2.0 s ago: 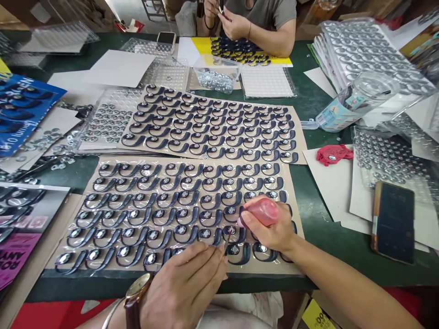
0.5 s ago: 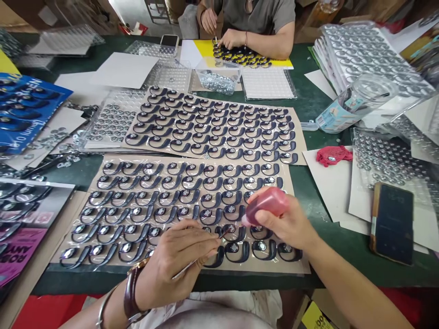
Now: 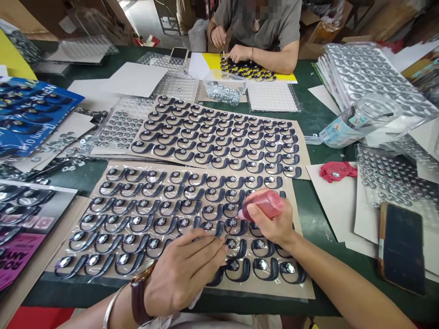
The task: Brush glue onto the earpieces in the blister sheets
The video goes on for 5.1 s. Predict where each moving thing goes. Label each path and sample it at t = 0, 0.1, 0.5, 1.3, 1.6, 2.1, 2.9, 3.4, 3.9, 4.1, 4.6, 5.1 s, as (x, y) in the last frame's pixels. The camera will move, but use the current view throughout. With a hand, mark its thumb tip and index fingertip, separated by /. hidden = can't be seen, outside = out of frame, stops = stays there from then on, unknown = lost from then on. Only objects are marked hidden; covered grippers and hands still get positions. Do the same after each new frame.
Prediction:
pink glue squeeze bottle: (262, 205) (261, 205) (257, 208) (261, 203) (261, 203) (263, 204) (266, 198) (256, 187) (252, 189) (252, 187) (257, 187) (257, 186)
thin metal glue brush: (224, 241) (225, 238) (226, 236) (227, 235) (224, 238) (220, 242) (208, 241) (223, 217) stops
left hand: (211, 265)/(229, 253) (214, 264)/(230, 251) (213, 264)/(230, 252) (213, 256)/(231, 249) (210, 255)/(230, 247) (209, 251)/(229, 244) (212, 239)/(226, 235) (213, 234)/(229, 226) (217, 242)/(231, 231) (216, 241)/(230, 231) (215, 241)/(231, 230) (214, 237)/(232, 229)
right hand: (247, 208)/(248, 204) (247, 208)/(246, 204) (242, 211)/(242, 209) (248, 205)/(249, 206) (247, 203)/(247, 205) (249, 204)/(249, 209) (254, 204)/(252, 205) (242, 189)/(242, 188) (238, 191)/(240, 193) (240, 189)/(242, 190) (244, 186)/(245, 189) (244, 185)/(247, 193)

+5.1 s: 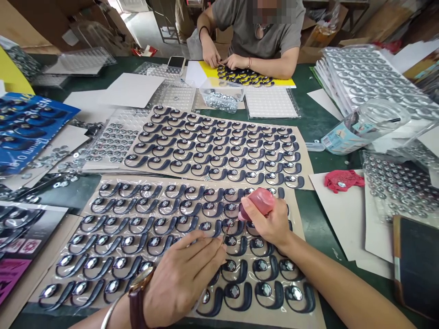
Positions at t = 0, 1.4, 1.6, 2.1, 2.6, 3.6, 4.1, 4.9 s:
pink glue squeeze bottle: (258, 203) (259, 184) (257, 186) (251, 190) (254, 188) (257, 187) (257, 189) (260, 173)
thin metal glue brush: (224, 240) (216, 229) (222, 220) (227, 219) (228, 219) (227, 217) (226, 217) (218, 215)
left hand: (211, 266)/(231, 254) (206, 241)/(224, 236) (212, 235)/(229, 228) (221, 251)/(233, 236) (220, 248)/(233, 236) (218, 242)/(233, 233) (214, 238)/(232, 232) (211, 221)/(227, 221)
right hand: (244, 202)/(247, 210) (245, 188)/(248, 191) (244, 187)/(245, 188) (239, 192)/(239, 194) (242, 187)/(242, 192) (245, 186)/(246, 196) (246, 187)/(248, 198) (249, 175)/(249, 180)

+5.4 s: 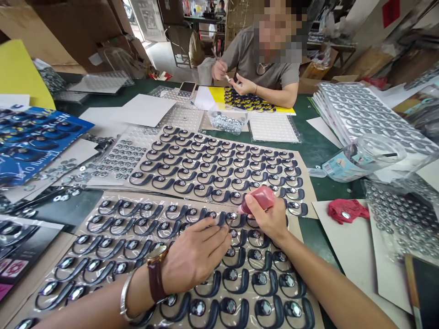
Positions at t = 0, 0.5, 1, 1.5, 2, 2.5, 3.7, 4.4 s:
pink glue squeeze bottle: (258, 200) (256, 202) (258, 199) (260, 199) (261, 200) (258, 203) outside outside
thin metal glue brush: (229, 228) (230, 229) (231, 229) (231, 229) (230, 230) (213, 234) outside outside
left hand: (223, 248)/(235, 240) (228, 252)/(237, 243) (228, 252)/(237, 243) (226, 250)/(236, 242) (222, 248)/(238, 241) (218, 232)/(231, 231) outside outside
right hand: (247, 199)/(246, 199) (244, 200)/(245, 201) (248, 198)/(247, 201) (249, 197)/(250, 207) (250, 198)/(252, 210) (246, 202)/(249, 211) outside outside/(300, 327)

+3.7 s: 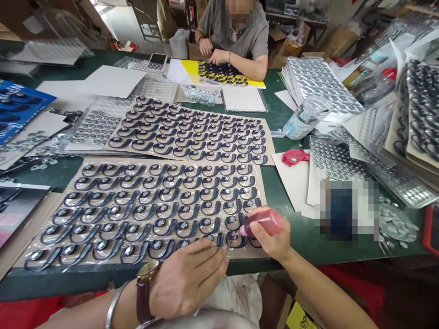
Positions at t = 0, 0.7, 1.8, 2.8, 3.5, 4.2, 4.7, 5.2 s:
pink glue squeeze bottle: (263, 222) (260, 220) (265, 218) (261, 218) (255, 201) stops
thin metal glue brush: (228, 249) (230, 251) (229, 249) (211, 252) (228, 229) stops
left hand: (219, 277)/(231, 263) (220, 302)/(234, 274) (220, 285)/(233, 266) (215, 251)/(228, 252) (219, 263)/(231, 247) stops
right hand: (250, 223)/(250, 219) (246, 223)/(247, 219) (251, 217)/(250, 218) (248, 221)/(249, 217) (243, 203)/(243, 201) (242, 201)/(243, 199) stops

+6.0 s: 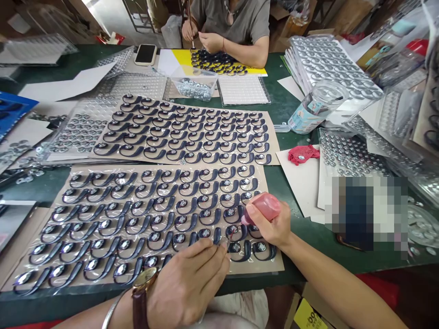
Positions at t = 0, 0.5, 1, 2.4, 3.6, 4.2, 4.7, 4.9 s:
pink glue squeeze bottle: (262, 207) (259, 210) (259, 190) (252, 192) (257, 192) (257, 193) (259, 194) (259, 176)
thin metal glue brush: (227, 246) (225, 244) (217, 241) (227, 225) (226, 224) (223, 222) (207, 226) (213, 220)
left hand: (219, 282)/(233, 261) (215, 273)/(231, 259) (206, 253)/(226, 245) (221, 267)/(232, 245) (219, 261)/(233, 242) (212, 247)/(228, 236) (208, 228)/(224, 225) (205, 231)/(224, 224)
right hand: (248, 207)/(249, 211) (244, 210)/(246, 215) (245, 197)/(247, 196) (239, 194)/(241, 193) (243, 192)/(244, 196) (242, 193)/(243, 199) (244, 192)/(245, 191) (254, 173)/(250, 177)

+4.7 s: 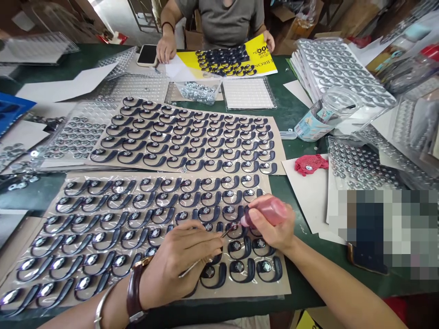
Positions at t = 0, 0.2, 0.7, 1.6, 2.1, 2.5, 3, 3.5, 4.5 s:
pink glue squeeze bottle: (267, 212) (267, 192) (259, 190) (252, 192) (255, 190) (257, 191) (259, 192) (254, 195) (251, 177)
thin metal glue brush: (209, 248) (216, 242) (221, 226) (224, 223) (224, 222) (224, 222) (222, 223) (207, 227) (224, 207)
left hand: (211, 250)/(228, 248) (208, 254)/(228, 247) (210, 252)/(226, 238) (215, 250)/(230, 236) (212, 243)/(230, 234) (210, 242)/(231, 234) (208, 242)/(230, 232) (210, 226)/(225, 223) (220, 232)/(231, 219)
right hand: (251, 209)/(251, 207) (262, 189)/(257, 191) (245, 190)/(245, 189) (238, 193)/(239, 193) (242, 188)/(243, 192) (244, 189)/(244, 193) (245, 189)/(245, 193) (242, 193)/(244, 200) (239, 176)/(240, 178)

